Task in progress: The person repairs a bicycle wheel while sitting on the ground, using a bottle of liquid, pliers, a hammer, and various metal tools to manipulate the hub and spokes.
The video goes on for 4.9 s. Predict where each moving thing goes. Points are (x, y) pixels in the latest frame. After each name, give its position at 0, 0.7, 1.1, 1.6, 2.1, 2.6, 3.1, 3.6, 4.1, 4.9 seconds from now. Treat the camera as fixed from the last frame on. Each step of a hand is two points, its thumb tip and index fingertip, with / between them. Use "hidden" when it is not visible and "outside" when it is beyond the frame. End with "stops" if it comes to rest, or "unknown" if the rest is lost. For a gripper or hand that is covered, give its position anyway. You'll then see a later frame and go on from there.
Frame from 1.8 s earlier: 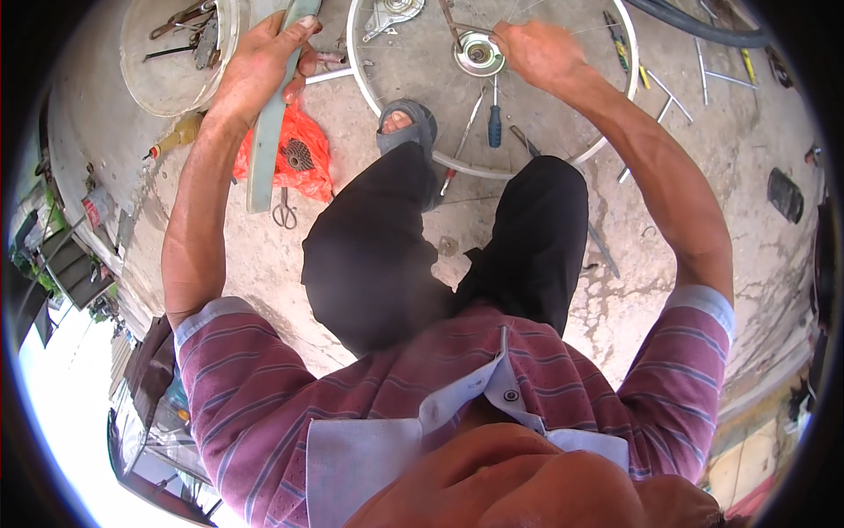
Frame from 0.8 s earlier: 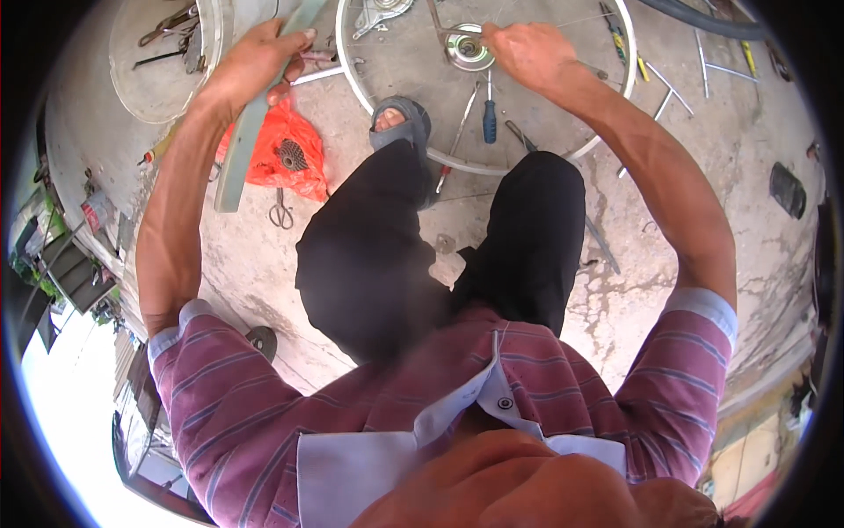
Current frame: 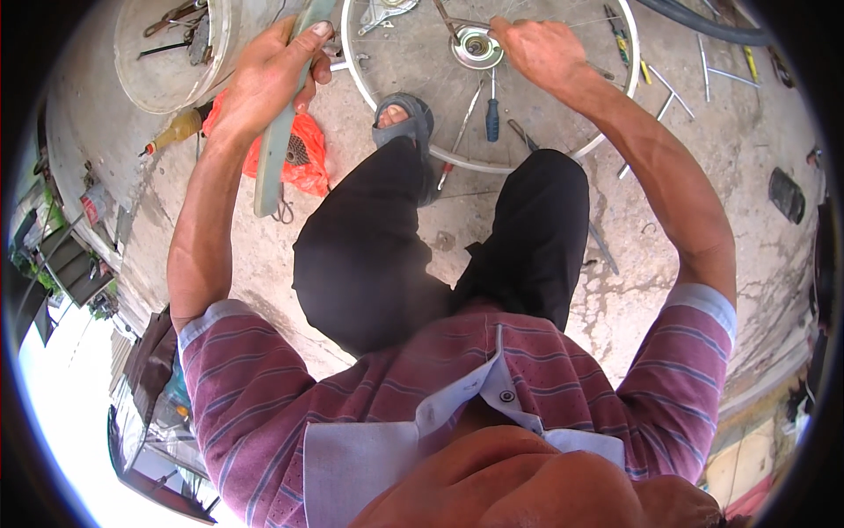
claw hammer with grey-green handle: (298, 66) (149, 21) (260, 74) (336, 128) (343, 140) (343, 135) (343, 135) (339, 135) stops
long metal pliers gripping a chisel: (476, 24) (479, 24) (481, 25) (544, 38) (644, 129) (653, 54) (616, 97) (664, 89) (641, 81) (585, 69)
spoked bicycle wheel: (477, 48) (477, 48) (477, 48) (477, 48) (477, 48) (478, 33) (442, 15) (500, 39) (551, 64) (551, 64)
left hand: (324, 23)/(328, 36) outside (285, 35)/(293, 47) (344, 144)/(338, 152) (354, 152)/(352, 156) (359, 151)/(356, 153) (360, 149)/(357, 152) (356, 147)/(352, 150) (350, 149)/(350, 153) (348, 152)/(349, 157)
right hand: (497, 38)/(506, 30) (511, 41)/(510, 33) (507, 35)/(515, 31) (546, 50)/(534, 60) (617, 134)/(624, 153) (633, 53)/(648, 59) (587, 96)/(606, 110) (637, 67)/(646, 64) (712, 76)/(718, 72) (591, 85)/(572, 93)

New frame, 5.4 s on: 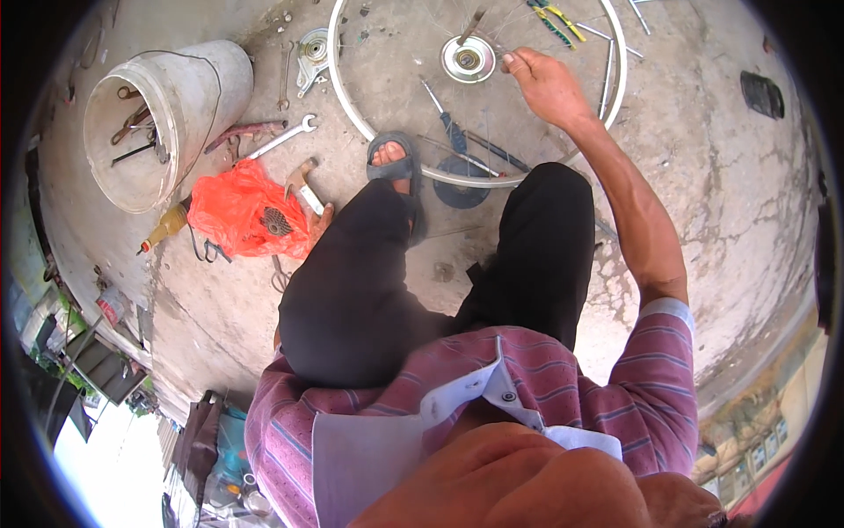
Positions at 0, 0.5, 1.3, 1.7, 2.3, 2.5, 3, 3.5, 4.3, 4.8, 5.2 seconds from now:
claw hammer with grey-green handle: (310, 197) (312, 199) (303, 188) outside outside outside outside outside outside outside outside
long metal pliers gripping a chisel: (496, 45) (502, 46) (487, 53) (485, 40) (487, 36) (462, 47) (471, 34) (475, 35) (451, 24) (449, 26) (443, 25)
left hand: (325, 209)/(329, 214) (328, 205)/(333, 210) (314, 198)/(314, 205) (392, 3)/(359, 4) unknown
right hand: (507, 55)/(507, 63) (515, 59)/(509, 57) (503, 62)/(511, 65) (498, 49)/(506, 59) (494, 49)/(502, 60) (466, 62)/(478, 70) (480, 47)/(492, 57) (479, 45)/(491, 53) (466, 37)/(478, 50) (455, 36)/(471, 43) (456, 36)/(473, 44)

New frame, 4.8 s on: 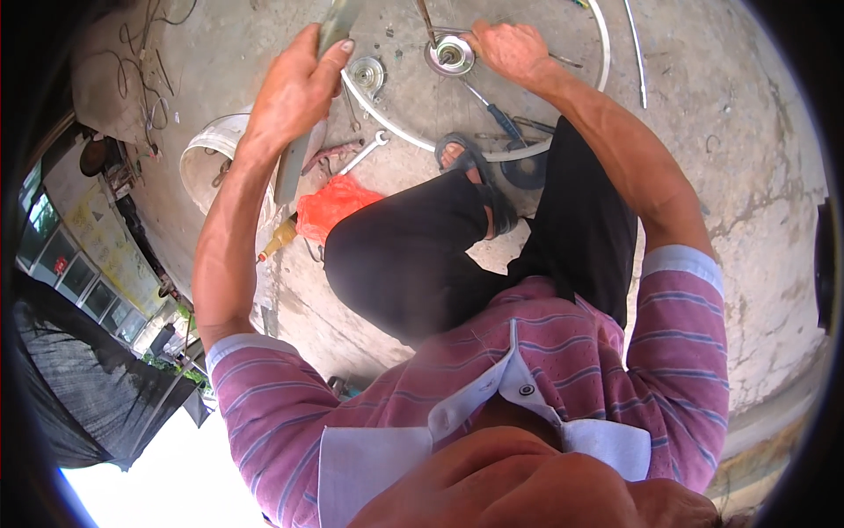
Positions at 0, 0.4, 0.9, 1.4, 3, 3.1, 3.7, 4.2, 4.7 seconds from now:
claw hammer with grey-green handle: (324, 55) (294, 56) (257, 58) (346, 143) (337, 50) (312, 61) (432, 38) (407, 31) (381, 75)
long metal pliers gripping a chisel: (455, 30) (450, 31) (450, 29) (488, 47) (470, 63) stops
right hand: (462, 39)/(484, 37) (464, 38)/(486, 38) (460, 38)/(481, 39) (495, 57)/(517, 56) (475, 81)/(488, 84) (480, 70)/(493, 75) stops

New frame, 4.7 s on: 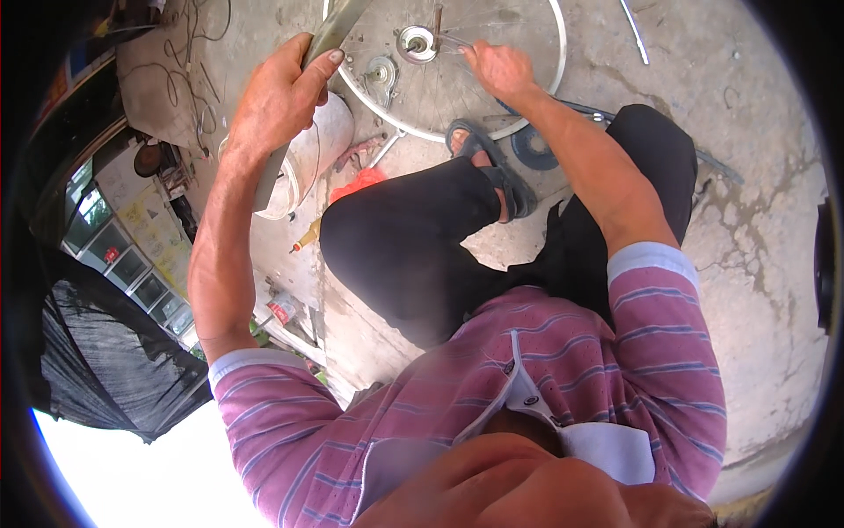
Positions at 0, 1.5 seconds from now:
claw hammer with grey-green handle: (323, 46) (349, 127)
long metal pliers gripping a chisel: (456, 42) (456, 11)
left hand: (340, 49)/(315, 76) (359, 144)/(359, 156)
right hand: (462, 50)/(481, 54) (456, 23)/(480, 29)

